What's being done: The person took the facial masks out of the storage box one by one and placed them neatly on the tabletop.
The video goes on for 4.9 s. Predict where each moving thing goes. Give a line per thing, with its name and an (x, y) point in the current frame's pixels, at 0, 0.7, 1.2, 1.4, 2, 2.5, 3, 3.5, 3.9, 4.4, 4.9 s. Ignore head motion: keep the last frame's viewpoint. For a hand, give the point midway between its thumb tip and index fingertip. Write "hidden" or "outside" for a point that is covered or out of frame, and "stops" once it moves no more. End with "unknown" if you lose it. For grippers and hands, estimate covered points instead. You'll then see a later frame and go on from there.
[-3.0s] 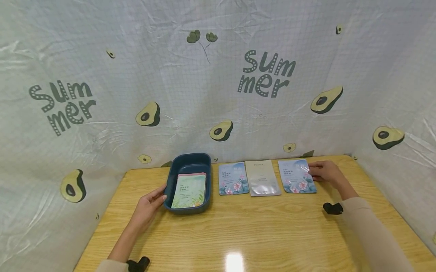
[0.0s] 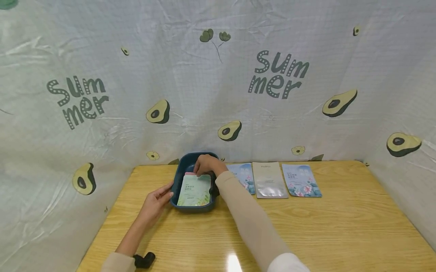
green floral facial mask packet: (194, 190) (193, 187) (192, 185) (192, 186) (191, 185) (191, 185) (192, 183) (200, 172) (207, 168) (218, 170) (231, 177)
right hand: (193, 175) (190, 168) (197, 165) (198, 166) (195, 175) (194, 178) (197, 174) (207, 163) (216, 160) (227, 162) (241, 170)

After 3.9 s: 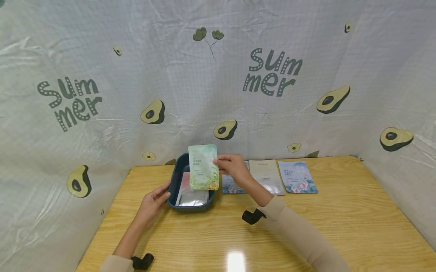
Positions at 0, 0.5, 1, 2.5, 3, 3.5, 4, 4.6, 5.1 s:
green floral facial mask packet: (204, 167) (214, 169) (227, 175) (241, 209) (232, 209) stops
right hand: (212, 159) (223, 161) (238, 168) (248, 208) (254, 202) (257, 191) (234, 173) (200, 158) (192, 154)

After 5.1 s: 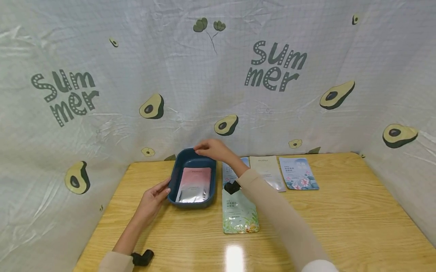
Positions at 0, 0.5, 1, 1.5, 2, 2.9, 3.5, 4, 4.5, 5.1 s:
right hand: (192, 150) (190, 150) (186, 160) (187, 165) (188, 167) (192, 169) (193, 167) (194, 168) (196, 171) (204, 168)

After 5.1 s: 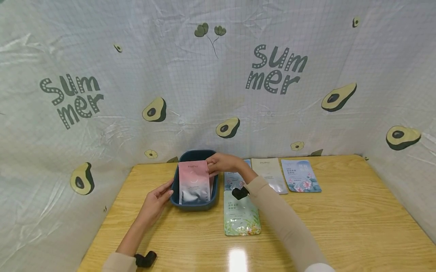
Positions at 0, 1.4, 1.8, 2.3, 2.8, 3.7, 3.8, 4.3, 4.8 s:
pink and silver facial mask packet: (194, 182) (189, 181) (189, 181) (193, 177) (200, 169) (243, 168) (249, 171) (278, 181) (289, 190)
right hand: (206, 170) (194, 176) (194, 174) (197, 168) (206, 160) (254, 159) (259, 162) (289, 171) (300, 182)

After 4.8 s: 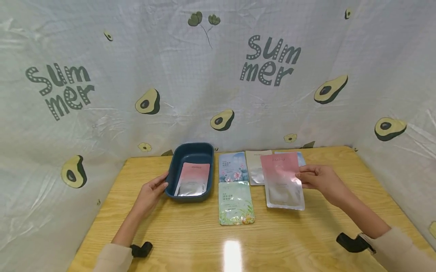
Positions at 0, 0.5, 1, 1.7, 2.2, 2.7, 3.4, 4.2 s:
pink and silver facial mask packet: (283, 181) (277, 189) (274, 200) (272, 207) (274, 210) (276, 208) stops
right hand: (293, 173) (288, 184) (282, 197) (283, 205) (283, 201) (284, 198) (290, 195) (244, 163)

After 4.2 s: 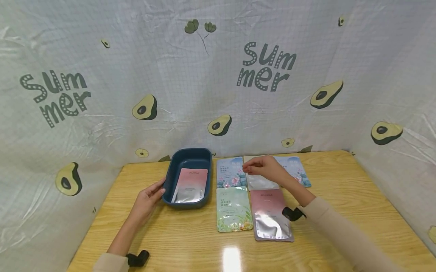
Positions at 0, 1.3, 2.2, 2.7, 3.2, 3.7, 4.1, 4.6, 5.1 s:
pink and silver facial mask packet: (191, 185) (191, 185) (188, 183) (190, 183) (187, 182) (187, 182) (186, 182) (184, 181) (193, 164)
right hand: (242, 168) (183, 167) (183, 166) (186, 166) (191, 166) (195, 178) (195, 181) (191, 179) (200, 164)

